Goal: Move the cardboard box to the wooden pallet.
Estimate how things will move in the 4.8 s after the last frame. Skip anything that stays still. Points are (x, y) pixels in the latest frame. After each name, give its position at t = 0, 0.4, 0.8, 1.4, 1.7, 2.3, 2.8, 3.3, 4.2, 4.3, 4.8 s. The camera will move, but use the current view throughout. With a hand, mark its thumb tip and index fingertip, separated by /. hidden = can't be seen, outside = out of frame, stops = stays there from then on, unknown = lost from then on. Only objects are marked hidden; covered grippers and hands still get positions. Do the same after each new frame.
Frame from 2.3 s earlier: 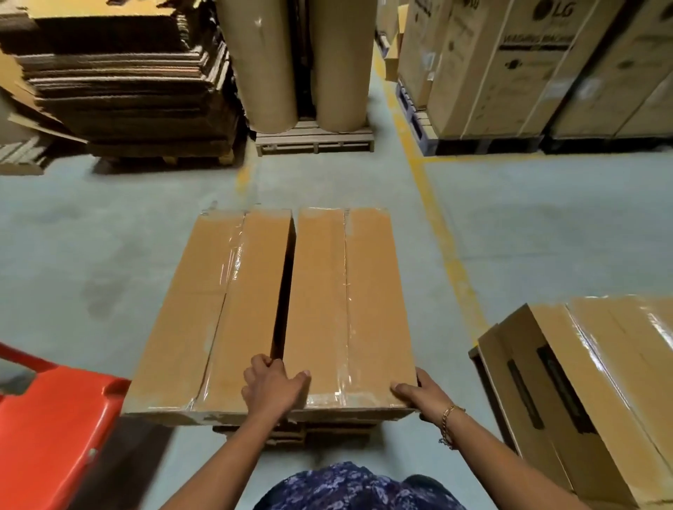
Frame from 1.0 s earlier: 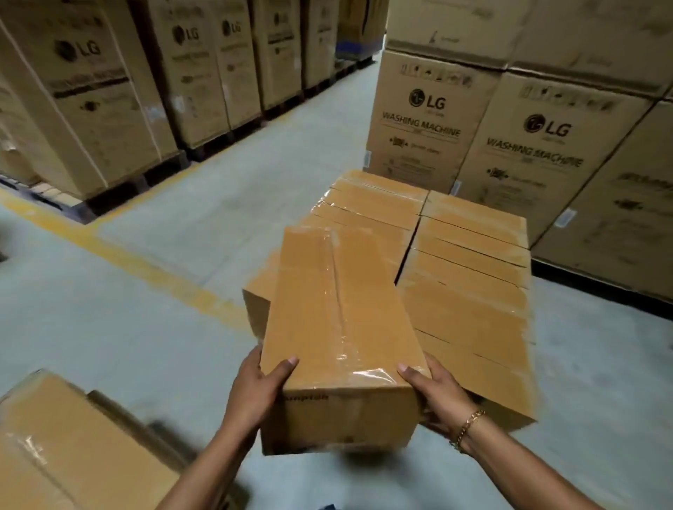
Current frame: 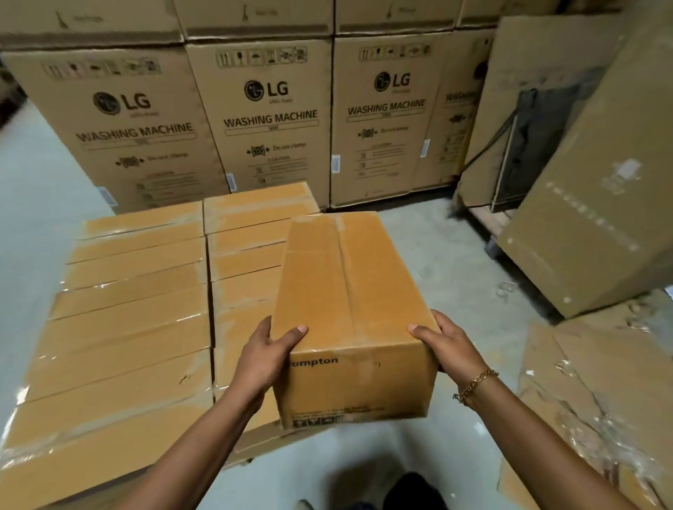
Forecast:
taped brown Crompton cardboard box: (349, 305) (425, 237) (433, 197) (386, 154) (358, 140) (315, 127) (275, 125) (230, 136) (182, 146) (173, 150) (136, 177)
left hand: (304, 324)/(293, 319) (390, 250)/(377, 247) (409, 202)/(389, 202) (376, 155)/(359, 157) (354, 139)/(334, 145) (330, 118)/(311, 131) (292, 107)/(273, 130) (257, 117)/(243, 138) (216, 139)/(201, 151) (209, 144)/(194, 155) (179, 176)/(161, 187)
right hand: (409, 324)/(408, 313) (477, 251)/(473, 247) (487, 198)/(477, 205) (421, 149)/(420, 146) (393, 128)/(391, 124) (344, 100)/(339, 98) (300, 103)/(292, 102) (259, 114)/(248, 115) (221, 125)/(207, 125) (214, 129)/(199, 129) (184, 157)/(170, 156)

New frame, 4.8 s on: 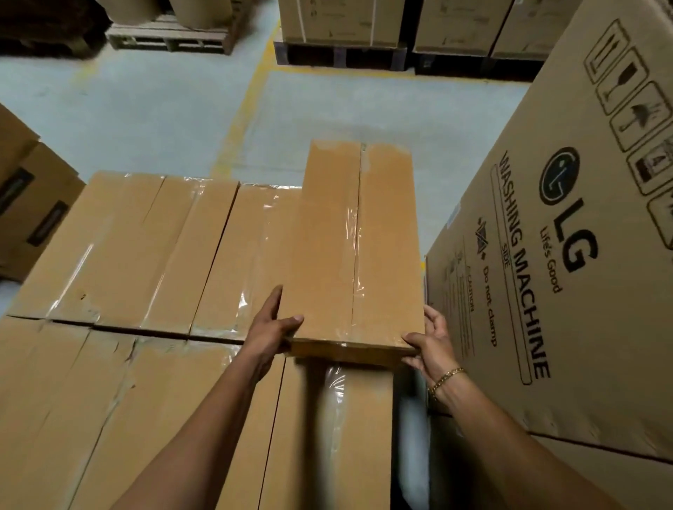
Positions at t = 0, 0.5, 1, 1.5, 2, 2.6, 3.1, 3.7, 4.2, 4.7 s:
taped brown Crompton cardboard box: (357, 244) (352, 245) (345, 243) (343, 242) (349, 237) (357, 237) stops
left hand: (301, 318)/(281, 283) (301, 312)/(280, 299) (292, 309)/(269, 308) (299, 306)/(267, 309) (296, 302)/(275, 305) (268, 326)/(258, 305) outside/(133, 447) unknown
right hand: (405, 336)/(417, 306) (396, 323)/(404, 314) (413, 314)/(407, 329) (400, 331)/(387, 327) (405, 318)/(391, 324) (404, 330)/(416, 323) outside/(407, 454) outside unknown

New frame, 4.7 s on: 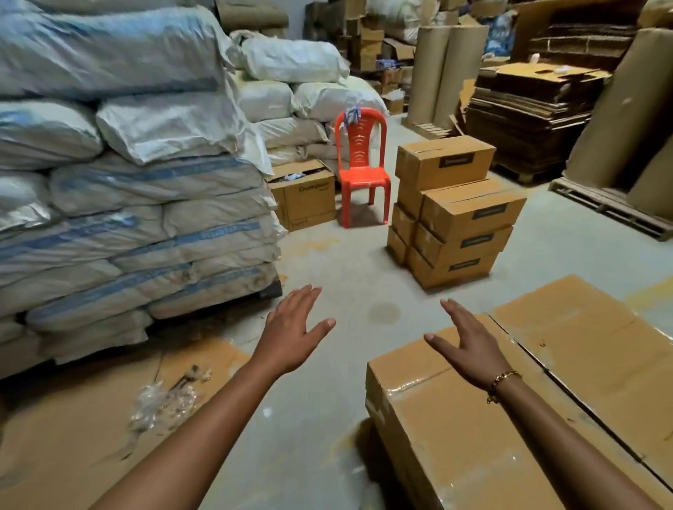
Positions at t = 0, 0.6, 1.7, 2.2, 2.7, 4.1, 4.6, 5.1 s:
taped brown Crompton cardboard box: (445, 162) (445, 162) (445, 162) (445, 162) (439, 163) (483, 185) (466, 231) (456, 296)
left hand: (331, 315)/(318, 285) (320, 197)/(309, 188) (397, 132)/(396, 130) (410, 131)/(410, 130) (410, 139)/(405, 145) (453, 138)/(465, 147) (452, 165)/(467, 188) (458, 220)/(489, 245)
right hand: (427, 333)/(441, 299) (386, 215)/(398, 200) (421, 155)/(432, 153) (425, 150)/(434, 151) (424, 152)/(433, 162) (446, 158)/(454, 164) (427, 191)/(428, 217) (411, 245)/(405, 270)

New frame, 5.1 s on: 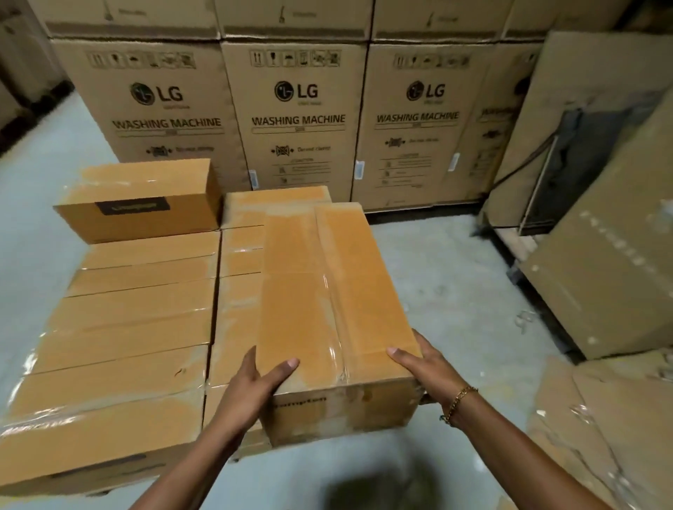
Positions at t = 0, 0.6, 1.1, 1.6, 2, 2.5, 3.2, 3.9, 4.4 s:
taped brown Crompton cardboard box: (331, 310) (447, 213) (378, 183) (303, 186) (251, 181) (240, 190) (233, 198) (163, 199) (151, 200)
left hand: (297, 353)/(257, 334) (445, 236)/(408, 244) (388, 194)/(354, 216) (332, 186)/(299, 227) (280, 184)/(262, 216) (287, 195)/(262, 227) (290, 222)/(264, 235) (214, 232)/(190, 244) (200, 236)/(187, 248)
right hand: (389, 343)/(399, 326) (489, 229)/(488, 222) (414, 184)/(409, 183) (335, 176)/(324, 173) (279, 171)/(268, 171) (279, 186)/(266, 186) (288, 198)/(263, 189) (219, 197)/(187, 180) (208, 196)/(187, 189)

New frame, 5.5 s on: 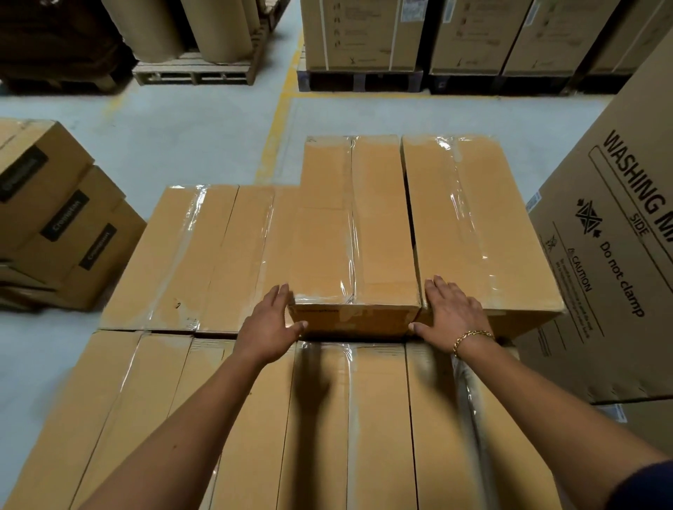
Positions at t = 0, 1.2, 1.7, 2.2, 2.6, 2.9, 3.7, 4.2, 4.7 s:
taped brown Crompton cardboard box: (37, 168) (37, 168) (37, 168) (37, 168) (37, 168) (37, 168) (37, 168) (60, 199) (74, 201)
right hand: (408, 322)/(428, 276) outside outside outside outside outside outside outside outside

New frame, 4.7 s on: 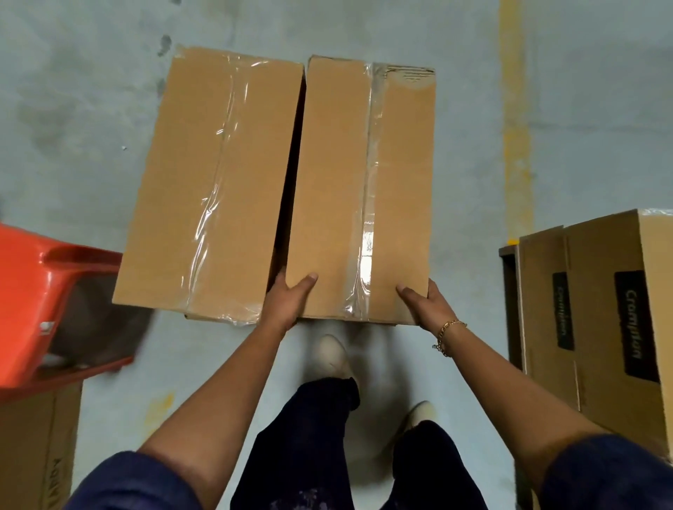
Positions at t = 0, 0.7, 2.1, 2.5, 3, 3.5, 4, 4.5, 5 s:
taped brown Crompton cardboard box: (365, 189) (529, 238) outside outside outside outside outside outside outside
left hand: (318, 271)/(290, 267) (520, 370)/(433, 302) outside outside outside outside outside outside outside
right hand: (398, 285)/(410, 277) outside/(646, 381) outside outside outside outside outside outside outside

